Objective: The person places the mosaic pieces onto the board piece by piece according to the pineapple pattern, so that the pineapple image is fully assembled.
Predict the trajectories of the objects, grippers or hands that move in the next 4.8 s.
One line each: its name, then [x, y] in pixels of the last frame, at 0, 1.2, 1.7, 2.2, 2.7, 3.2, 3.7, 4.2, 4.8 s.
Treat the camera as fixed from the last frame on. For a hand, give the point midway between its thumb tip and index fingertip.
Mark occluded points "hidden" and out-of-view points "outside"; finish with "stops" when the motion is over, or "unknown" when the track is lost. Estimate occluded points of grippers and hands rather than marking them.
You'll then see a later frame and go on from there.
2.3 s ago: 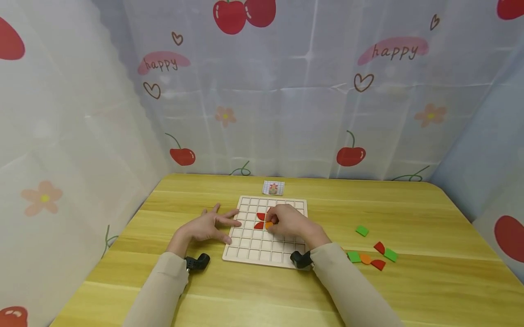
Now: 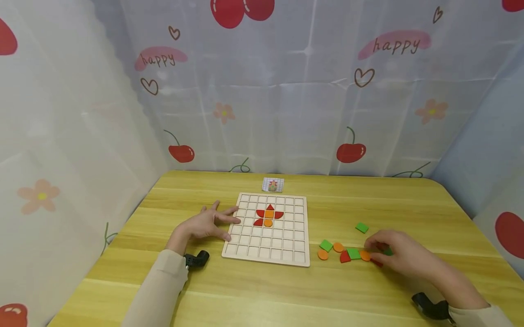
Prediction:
red quarter-circle piece: hidden [376, 269] [374, 268] [374, 270] [374, 271] [363, 261] [325, 232] [289, 217] [279, 219]
right hand: [369, 255] [375, 273] [373, 272] [372, 274] [373, 275] [360, 264] [325, 235] [289, 221] [280, 222]

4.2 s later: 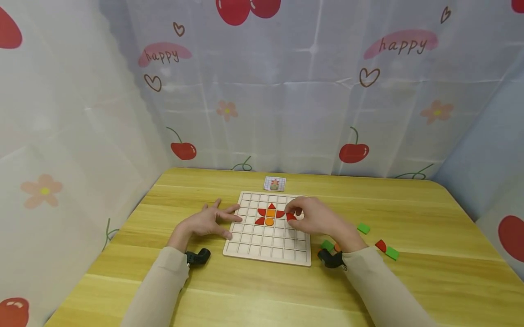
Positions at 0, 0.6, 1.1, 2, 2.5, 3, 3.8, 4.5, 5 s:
red quarter-circle piece: [291, 216] [281, 218] [279, 221] stops
orange round piece: [366, 255] [366, 255] [366, 255] [366, 255] [366, 255] [366, 255] [366, 255] [365, 256] [354, 246]
right hand: [291, 220] [281, 221] [280, 223] [282, 225] [292, 227] [321, 231] [361, 234] [365, 258] [354, 247]

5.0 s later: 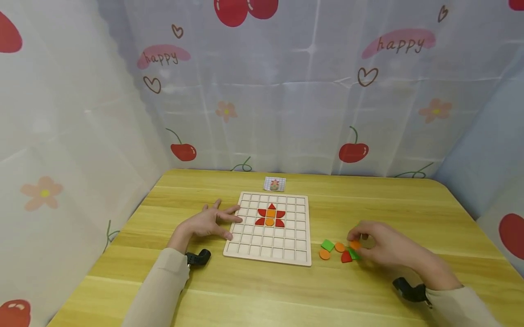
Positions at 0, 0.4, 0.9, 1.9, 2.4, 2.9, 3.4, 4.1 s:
orange round piece: [355, 245] [333, 233] [297, 226] [259, 228] stops
right hand: [354, 246] [333, 236] [298, 230] [261, 230] [261, 232] [279, 232] [304, 236] [344, 247]

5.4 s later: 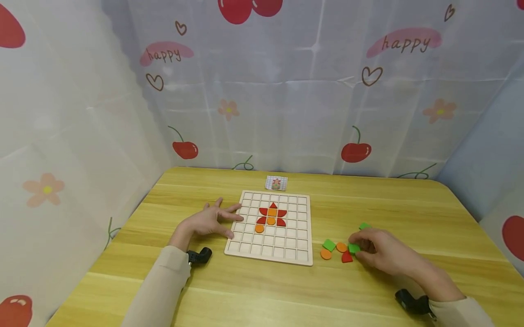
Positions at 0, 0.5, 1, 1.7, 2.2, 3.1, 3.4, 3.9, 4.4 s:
green square piece: [354, 248] [329, 231] [297, 223] [271, 228] stops
orange round piece: [341, 247] [341, 247] [341, 247] [341, 247] [341, 247] hidden hidden [346, 247] [355, 250]
right hand: [353, 250] [330, 234] [299, 226] [273, 230] [274, 231] [314, 234] [328, 239] [345, 244] [355, 252]

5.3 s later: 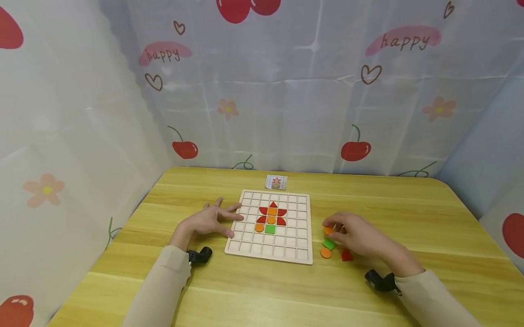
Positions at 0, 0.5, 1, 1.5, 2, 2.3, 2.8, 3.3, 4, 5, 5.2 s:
orange round piece: [328, 230] [302, 225] [283, 229] stops
green square piece: [329, 243] [329, 243] [329, 243] [329, 243] [329, 243] [329, 243] [329, 243] [329, 243] [328, 244] [322, 239] [310, 236]
right hand: [328, 232] [302, 228] [284, 231] [282, 232] [294, 233] [307, 235] [326, 244] [344, 246] [332, 251] [323, 240] [312, 237]

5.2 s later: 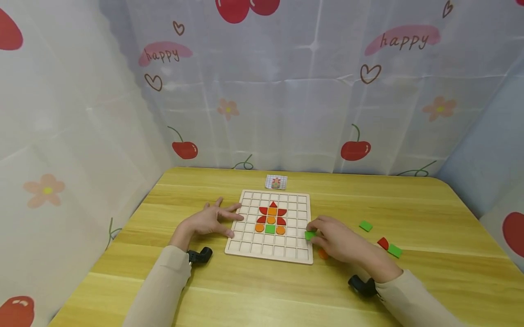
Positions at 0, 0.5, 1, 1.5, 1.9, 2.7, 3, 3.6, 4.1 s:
green square piece: [310, 235] [281, 229] [261, 235] stops
orange round piece: [323, 254] [323, 254] [323, 254] [323, 254] [323, 254] [323, 254] [323, 254] [322, 254] [308, 242]
right hand: [312, 236] [282, 232] [261, 237] [259, 240] [262, 240] [307, 246] [319, 254] [322, 255] [308, 244]

